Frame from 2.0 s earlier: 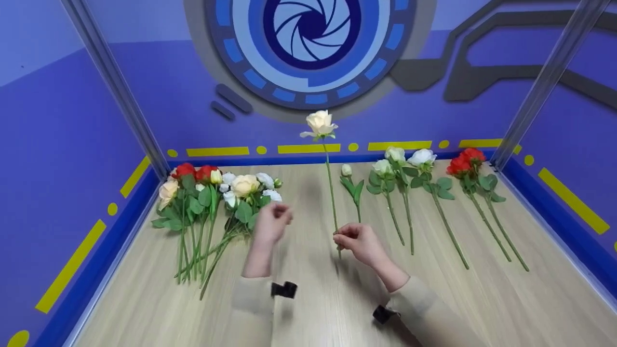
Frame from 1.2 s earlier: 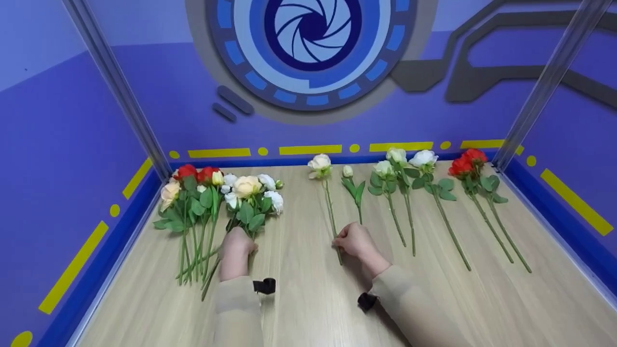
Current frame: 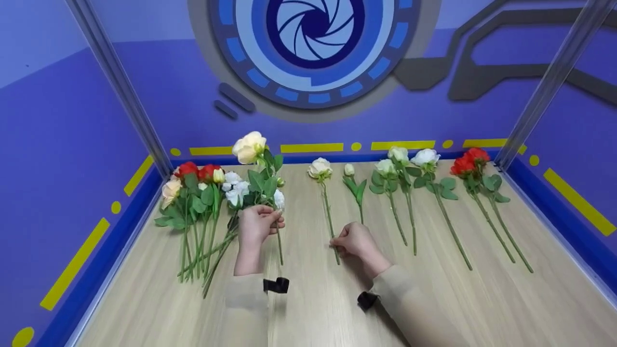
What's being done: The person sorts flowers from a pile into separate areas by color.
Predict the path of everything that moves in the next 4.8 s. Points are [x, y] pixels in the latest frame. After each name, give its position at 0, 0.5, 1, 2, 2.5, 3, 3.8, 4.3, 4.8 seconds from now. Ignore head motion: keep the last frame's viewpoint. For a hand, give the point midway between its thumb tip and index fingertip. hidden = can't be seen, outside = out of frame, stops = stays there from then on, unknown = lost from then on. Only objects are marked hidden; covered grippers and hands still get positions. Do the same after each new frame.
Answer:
peach rose with leafy stem: [264, 183] [286, 179] [304, 179] [327, 202] stops
leafy white flower spray with green bud: [275, 200] [275, 200] [275, 200] [275, 200] [252, 209] [249, 205] [252, 188] [280, 175] [290, 175]
left hand: [284, 216] [304, 216] [319, 218] [236, 236] [231, 241] [236, 233] [243, 217] [276, 210] [307, 207]
right hand: [338, 246] [320, 242] [319, 243] [340, 249] [340, 249] [339, 249] [340, 248] [337, 243] [314, 239]

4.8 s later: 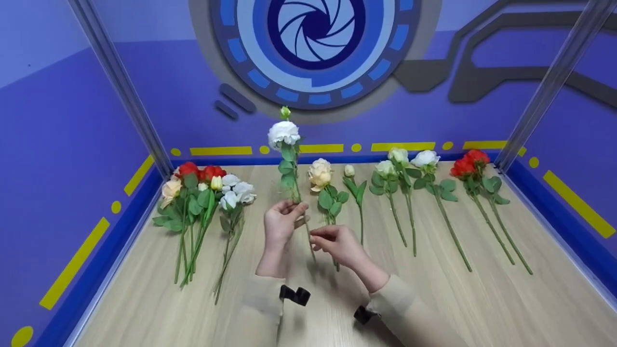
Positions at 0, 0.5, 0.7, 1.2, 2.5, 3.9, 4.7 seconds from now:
leafy white flower spray with green bud: [291, 175] [301, 176] [317, 165] [376, 149] [433, 192] stops
single white rose: [229, 227] [229, 227] [229, 227] [229, 227] [230, 222] [238, 190] [304, 192]
left hand: [307, 208] [314, 208] [303, 208] [255, 218] [231, 249] [243, 207] [314, 206]
right hand: [314, 239] [323, 236] [335, 227] [389, 207] [447, 242] [423, 215] [325, 232]

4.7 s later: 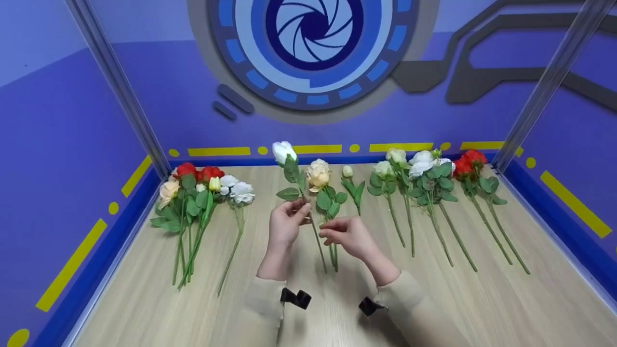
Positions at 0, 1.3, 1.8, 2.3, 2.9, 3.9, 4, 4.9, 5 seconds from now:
single white rose: [302, 193] [373, 170] [423, 176] [437, 190] stops
white two-bloom flower spray: [239, 216] [239, 216] [239, 216] [239, 216] [239, 213] [248, 194] [251, 192] [289, 189] [289, 189]
left hand: [313, 206] [257, 222] [237, 239] [235, 241] [239, 243] [259, 226] [264, 223] [310, 217] [310, 217]
right hand: [324, 233] [384, 207] [429, 209] [452, 225] [452, 233] [435, 204] [425, 202] [316, 242] [315, 243]

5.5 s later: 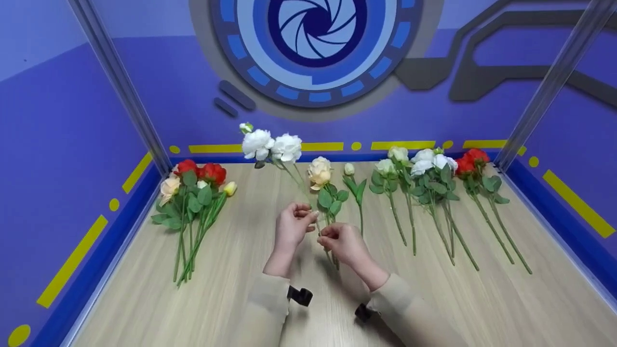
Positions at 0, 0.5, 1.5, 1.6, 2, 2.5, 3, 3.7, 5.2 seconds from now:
white two-bloom flower spray: [300, 180] [342, 159] [465, 168] [466, 173] [456, 187] [453, 185] [455, 186] [455, 194] [455, 194]
yellow tulip: [213, 214] [213, 214] [223, 212] [226, 211] [237, 212] [238, 211] [238, 211] [240, 211] [312, 190]
red rose with leafy stem: [204, 199] [204, 199] [214, 201] [216, 202] [229, 203] stops
white tulip: [202, 185] [202, 185] [209, 188] [212, 189] [225, 190] [220, 198] stops
left hand: [317, 214] [265, 210] [216, 238] [218, 238] [229, 240] [231, 239] [232, 239] [232, 236] [321, 212]
right hand: [323, 241] [358, 217] [456, 214] [458, 218] [456, 229] [464, 236] [468, 231] [466, 223] [318, 240]

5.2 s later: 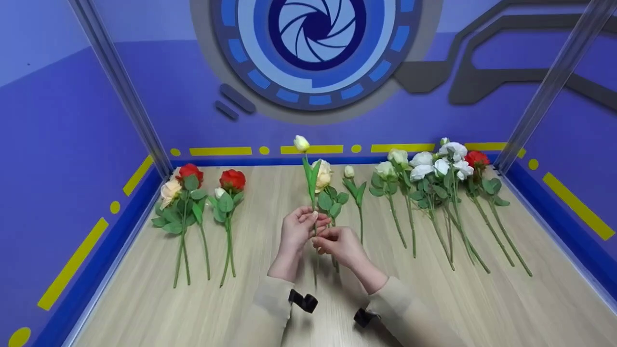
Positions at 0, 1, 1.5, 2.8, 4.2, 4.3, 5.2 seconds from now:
yellow tulip: [312, 193] [354, 189] [362, 202] stops
red rose with leafy stem: [227, 208] [227, 208] [227, 208] [230, 198] [297, 183] [298, 182] [365, 146]
left hand: [321, 215] [244, 223] [225, 239] [237, 231] [316, 218] [317, 218] [258, 219]
right hand: [318, 243] [357, 225] [365, 231] [364, 235] [320, 240] [321, 240] [372, 208]

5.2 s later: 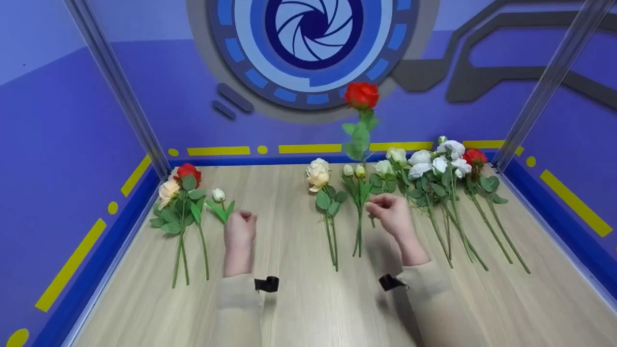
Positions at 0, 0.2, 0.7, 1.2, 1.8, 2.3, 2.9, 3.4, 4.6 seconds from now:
red rose with leafy stem: [362, 145] [384, 138] [448, 139] [486, 153] [489, 169] [481, 187] stops
white tulip: [224, 214] [224, 214] [224, 214] [227, 218] [240, 206] [271, 196] [306, 200] [318, 198] [323, 193]
left hand: [257, 219] [239, 229] [228, 242] [233, 243] [249, 228] [284, 220] [316, 225] [330, 228] [310, 212]
right hand: [371, 207] [390, 201] [439, 198] [474, 207] [495, 221] [503, 236] [487, 223] [397, 208] [342, 237]

